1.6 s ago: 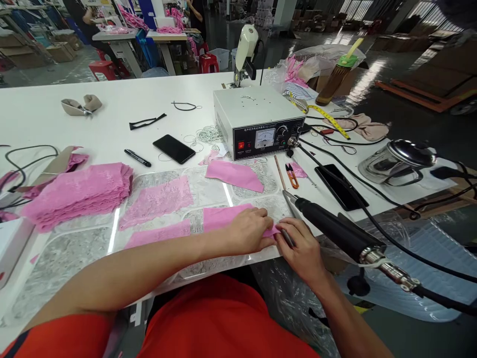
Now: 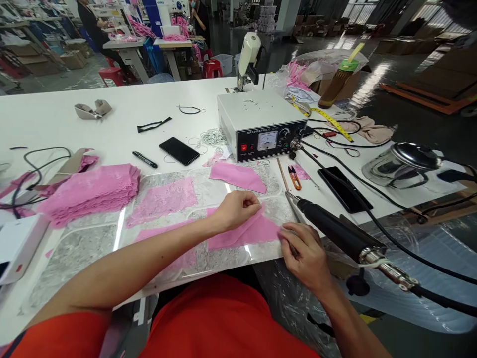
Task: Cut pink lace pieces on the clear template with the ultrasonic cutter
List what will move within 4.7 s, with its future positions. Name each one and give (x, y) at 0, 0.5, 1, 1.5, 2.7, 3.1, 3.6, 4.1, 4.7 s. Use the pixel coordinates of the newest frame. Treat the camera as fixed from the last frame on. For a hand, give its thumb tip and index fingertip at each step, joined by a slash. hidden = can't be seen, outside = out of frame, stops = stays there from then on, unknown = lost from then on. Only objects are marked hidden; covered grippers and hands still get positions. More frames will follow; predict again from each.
sheer pink fabric piece: (236, 228) (183, 233) (153, 254) (153, 254) (148, 261) (149, 261) (159, 257) (162, 251) (162, 251)
left hand: (260, 207)/(257, 213) (155, 218)/(156, 227) (120, 262)/(123, 269) (121, 257)/(126, 263) (110, 284)/(115, 286) (110, 285)/(116, 277) (139, 280)/(149, 259) (150, 284)/(155, 262) (157, 280)/(167, 256)
right hand: (287, 238)/(277, 232) (239, 241)/(233, 235) (201, 251)/(198, 253) (197, 248)/(197, 254) (184, 235)/(185, 239) (192, 231)/(192, 233) (195, 237)/(188, 232) (195, 240)/(187, 230) (230, 226)/(221, 214)

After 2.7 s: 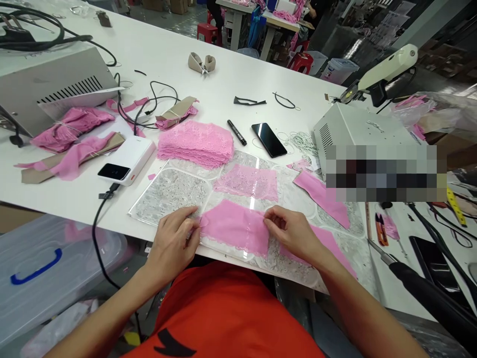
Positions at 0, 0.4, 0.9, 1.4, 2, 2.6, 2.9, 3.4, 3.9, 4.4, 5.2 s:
black ultrasonic cutter handpiece: (434, 300) (434, 300) (434, 300) (434, 300) (434, 300) (434, 300) (434, 300) (434, 300) outside outside outside
left hand: (197, 227)/(198, 229) (199, 227)/(204, 223) (215, 236)/(228, 223) (221, 244)/(230, 227) (235, 247)/(246, 230) (284, 256)/(296, 241) (293, 264)/(308, 249) (323, 260)/(335, 257) (329, 262)/(349, 269) stops
right hand: (267, 220)/(265, 224) (273, 221)/(267, 221) (274, 228)/(265, 218) (271, 229)/(266, 217) (317, 238)/(314, 223) (368, 284)/(368, 271) (367, 288)/(369, 273) unknown

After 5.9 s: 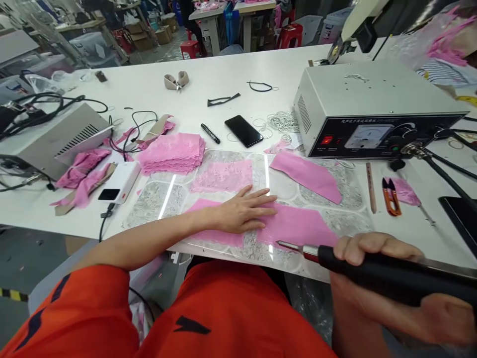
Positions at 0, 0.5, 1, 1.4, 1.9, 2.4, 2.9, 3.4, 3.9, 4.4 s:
black ultrasonic cutter handpiece: (406, 279) (376, 266) (372, 264) (370, 265) (368, 267) (358, 268) (338, 264) (330, 264) (327, 265) (315, 257)
left hand: (264, 227)/(276, 214) (265, 231)/(275, 218) (265, 233)/(275, 219) (264, 235)/(274, 220) (264, 236)/(274, 221) (229, 238)/(234, 239) (226, 259)/(240, 243) (227, 262)/(241, 243) (227, 263)/(242, 242) (188, 244)/(202, 228)
right hand: (440, 296)/(385, 255) (374, 272)/(339, 239) (369, 270)/(335, 237) (371, 274)/(331, 239) (360, 272)/(326, 243) (361, 280)/(328, 244) (337, 275)/(307, 242) (326, 275)/(299, 243) (316, 276)/(292, 248) (319, 273)/(293, 239)

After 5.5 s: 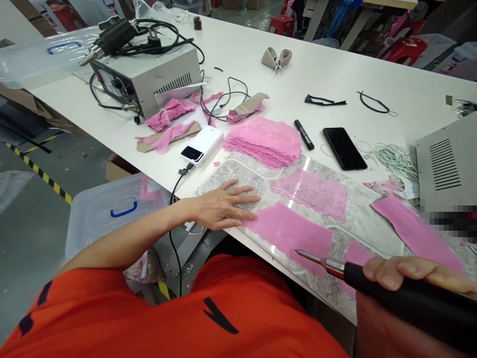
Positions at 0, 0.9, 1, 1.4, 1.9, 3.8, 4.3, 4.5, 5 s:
black ultrasonic cutter handpiece: (429, 306) (339, 248) (333, 245) (324, 241) (400, 250) outside outside outside outside
left hand: (240, 225)/(254, 220) (237, 221)/(256, 218) (237, 221)/(256, 218) (237, 220)/(256, 218) (243, 221)/(258, 215) (274, 222)/(287, 216) (264, 206)/(272, 199) (258, 191)/(267, 185) (252, 207)/(263, 198)
right hand: outside/(430, 288) (337, 248)/(312, 217) (329, 245)/(307, 217) (319, 241)/(299, 216) (393, 241)/(361, 215) outside outside unknown

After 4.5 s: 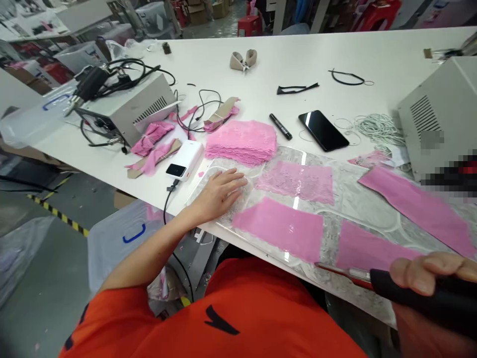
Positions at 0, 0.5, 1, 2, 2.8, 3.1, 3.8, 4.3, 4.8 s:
black ultrasonic cutter handpiece: outside outside outside outside outside outside (407, 210) (346, 195) (348, 190)
left hand: (240, 193)/(249, 186) (239, 210)/(249, 199) (257, 219)/(273, 213) (303, 240)/(312, 228) (303, 243)/(313, 230) (307, 247)/(314, 230) (262, 226)/(269, 215) stops

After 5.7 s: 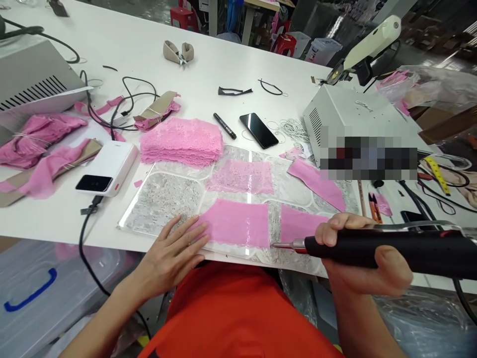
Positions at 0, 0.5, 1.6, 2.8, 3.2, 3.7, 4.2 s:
black ultrasonic cutter handpiece: (394, 252) (391, 236) (380, 225) (385, 244) (368, 221) (329, 205) (309, 199)
left hand: (201, 251)/(214, 240) (268, 275)/(273, 258) stops
right hand: (383, 249)/(350, 228) (373, 226)/(351, 208) (363, 216)/(344, 201) (370, 239)/(346, 225) (354, 213)/(333, 202) (311, 196)/(302, 191) (291, 191)/(284, 185)

